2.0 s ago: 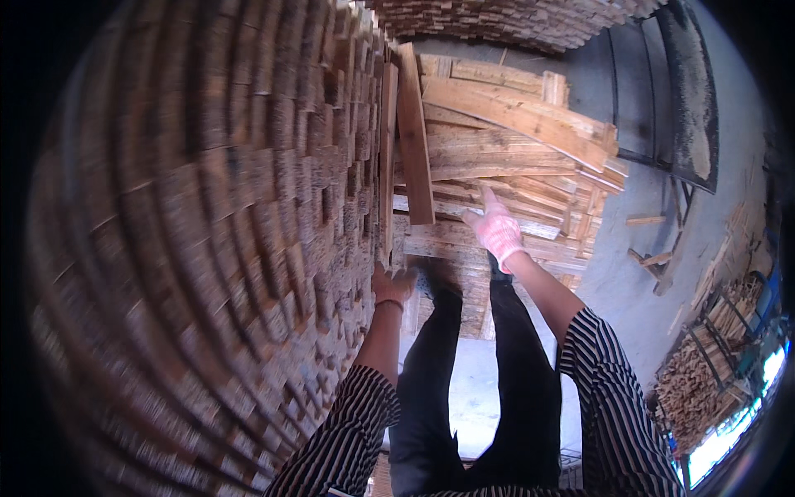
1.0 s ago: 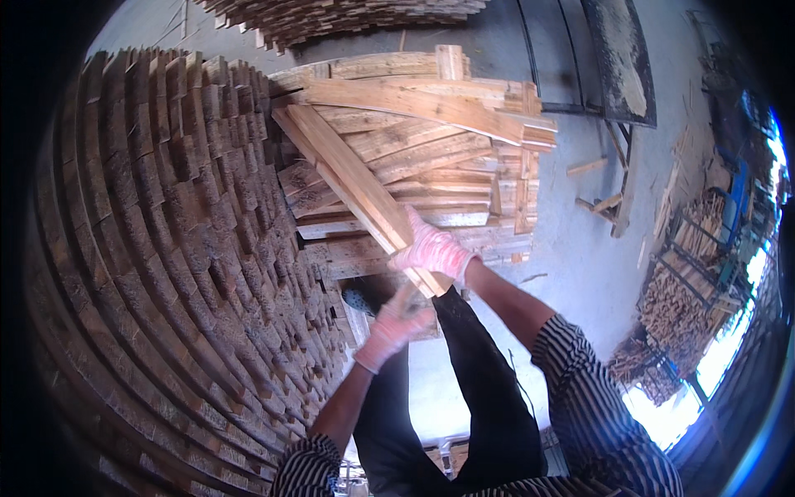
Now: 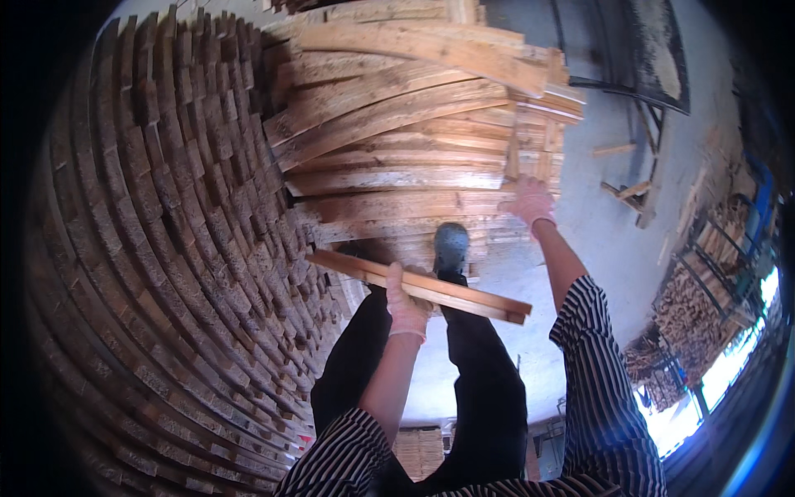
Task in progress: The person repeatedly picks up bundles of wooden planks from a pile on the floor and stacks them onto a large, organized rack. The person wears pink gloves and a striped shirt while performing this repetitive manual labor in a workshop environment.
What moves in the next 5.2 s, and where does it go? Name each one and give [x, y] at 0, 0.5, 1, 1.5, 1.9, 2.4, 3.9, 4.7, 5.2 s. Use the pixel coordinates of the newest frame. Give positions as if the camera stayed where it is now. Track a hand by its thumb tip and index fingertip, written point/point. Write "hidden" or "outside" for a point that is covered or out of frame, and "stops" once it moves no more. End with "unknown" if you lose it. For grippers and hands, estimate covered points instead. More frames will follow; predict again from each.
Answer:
small bundle of wooden planks: [419, 287] [415, 294] [407, 289] [399, 286] [401, 283] [401, 283] hidden hidden hidden
bundle of pale wooden planks: [404, 196] [404, 217] [396, 186] [384, 191] [394, 205] [391, 201] hidden hidden hidden
left hand: [396, 263]/[408, 266] [392, 271]/[403, 270] [381, 271]/[399, 269] [387, 270]/[402, 265] stops
right hand: [499, 212]/[523, 178] [502, 243]/[514, 220] [462, 181]/[497, 138] [463, 209]/[473, 171] [458, 231]/[463, 192] [464, 229]/[462, 184] unknown

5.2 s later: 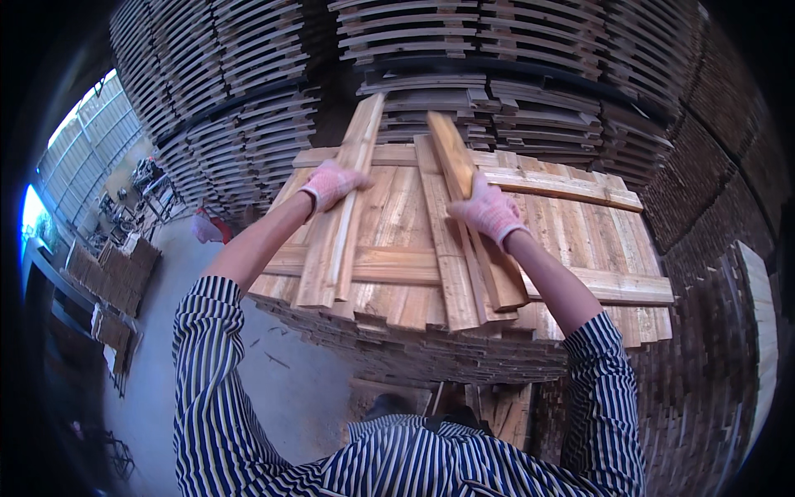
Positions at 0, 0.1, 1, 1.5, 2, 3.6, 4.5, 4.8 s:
small bundle of wooden planks: [342, 205] [307, 220] [275, 216] stops
bundle of pale wooden planks: [466, 224] [454, 226] [439, 217] [388, 222] [415, 223] [338, 217] stops
left hand: [363, 186]/[345, 189] [337, 197]/[312, 198] [280, 202]/[284, 196] [278, 203]/[282, 196] [278, 202]/[283, 197] [273, 176]/[281, 187] [414, 399]/[409, 404] [455, 408]/[452, 418]
right hand: [441, 208]/[468, 181] [435, 207]/[464, 183] [329, 206]/[348, 189] [372, 192]/[393, 180] [406, 202]/[428, 187] [510, 448]/[514, 449] [456, 469]/[468, 473] [485, 450]/[506, 455]

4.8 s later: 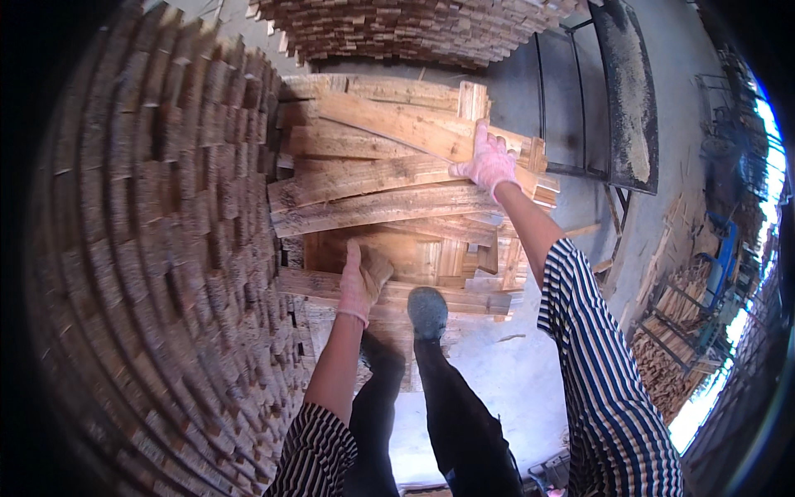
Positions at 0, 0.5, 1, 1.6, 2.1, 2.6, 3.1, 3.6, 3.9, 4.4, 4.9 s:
bundle of broad wooden planks: [416, 155] [407, 202] [398, 237] [397, 236] [417, 308] [389, 320] outside hidden hidden hidden hidden
left hand: [344, 245]/[370, 248] [376, 213]/[400, 210] [372, 243]/[387, 236] [371, 246]/[396, 231] [391, 299]/[393, 284] [384, 257]/[387, 264] unknown
right hand: [458, 171]/[480, 126] [445, 219]/[455, 174] [435, 209]/[461, 183] [413, 220]/[429, 199] [426, 314]/[439, 260] [406, 274]/[387, 282] outside/[532, 409] unknown

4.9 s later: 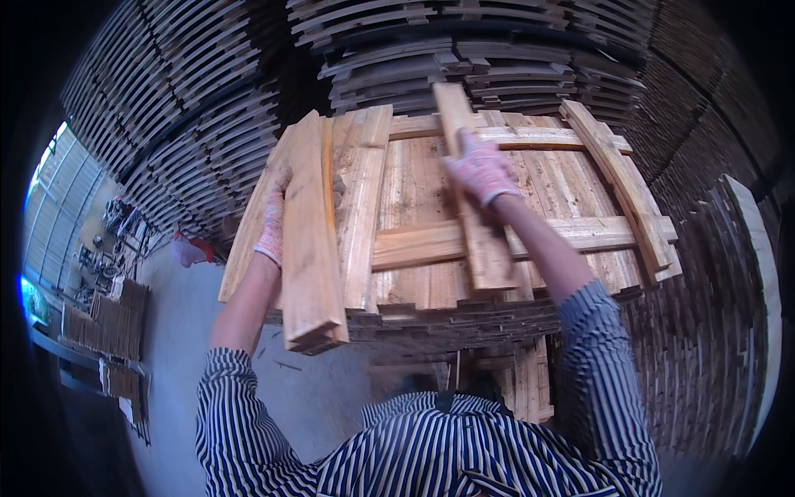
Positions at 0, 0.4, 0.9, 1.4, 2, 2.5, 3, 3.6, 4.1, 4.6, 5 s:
bundle of broad wooden planks: [313, 230] [366, 227] [380, 213] [439, 212] [480, 181] [483, 207] stops
left hand: [284, 164]/[331, 178] [320, 152]/[356, 159] [362, 142]/[396, 159] [396, 131]/[422, 137] [444, 104]/[469, 122] [475, 184]/[469, 152] [469, 186]/[462, 153] [469, 190]/[464, 157] [264, 177]/[270, 183] [265, 187]/[275, 197] [311, 223]/[311, 212]
right hand: [448, 160]/[468, 143] [329, 176]/[374, 153] [444, 178]/[476, 156] [411, 172]/[449, 131] [451, 155]/[483, 122] [537, 156]/[556, 141] [536, 171]/[548, 171] [557, 168]/[564, 165] [490, 296]/[509, 257] [435, 288]/[450, 270] [466, 318]/[489, 297]

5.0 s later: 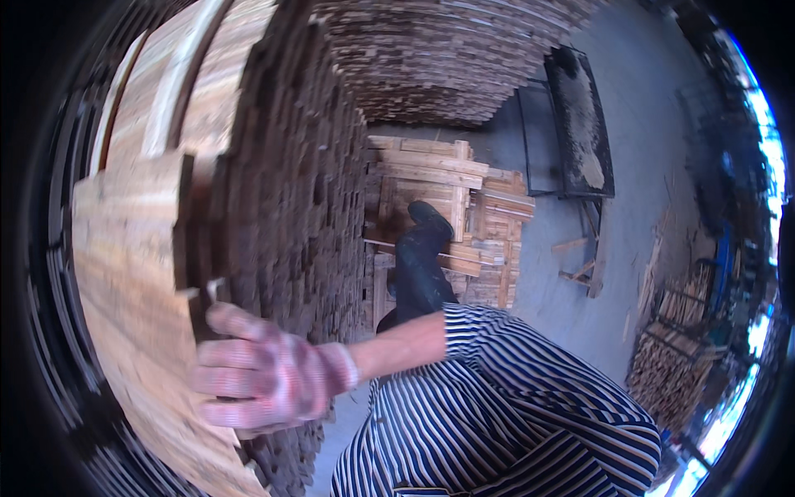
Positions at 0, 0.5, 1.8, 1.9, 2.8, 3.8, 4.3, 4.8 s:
pair of wooden planks: [429, 168] [429, 168] [436, 163] [440, 152] [125, 287] [183, 99] hidden hidden
left hand: [220, 448]/[214, 439] [363, 328]/[364, 332] [430, 163]/[427, 172] [446, 154]/[433, 160] [91, 359]/[101, 292] [279, 122]/[198, 105] [377, 285]/[360, 276] [361, 302]/[359, 302]
right hand: [243, 417]/[213, 396] [452, 205]/[461, 191] [452, 177]/[451, 160] [455, 186]/[456, 156] [111, 167]/[116, 147] [142, 122]/[123, 119] [483, 168]/[500, 153] [488, 275]/[501, 265]

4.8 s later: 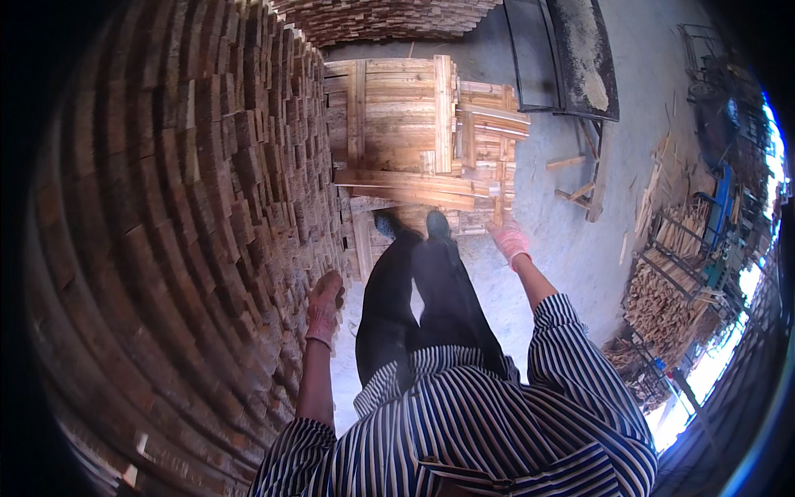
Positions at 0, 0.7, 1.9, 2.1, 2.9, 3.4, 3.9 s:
bundle of narrow wooden planks: [412, 188] [410, 186] [426, 198] [419, 192] [415, 193] [420, 182] [399, 190]
left hand: [336, 277]/[335, 273] [384, 194]/[400, 193] [421, 186]/[415, 183] [399, 179]/[406, 180] [400, 190]/[403, 190] [410, 171]/[416, 175] [387, 171]/[391, 174]
right hand: [486, 223]/[501, 208] [409, 197]/[411, 174] [410, 208]/[426, 182] [419, 195]/[418, 192] [406, 207]/[422, 196] [419, 188]/[431, 187] [461, 187]/[480, 173]

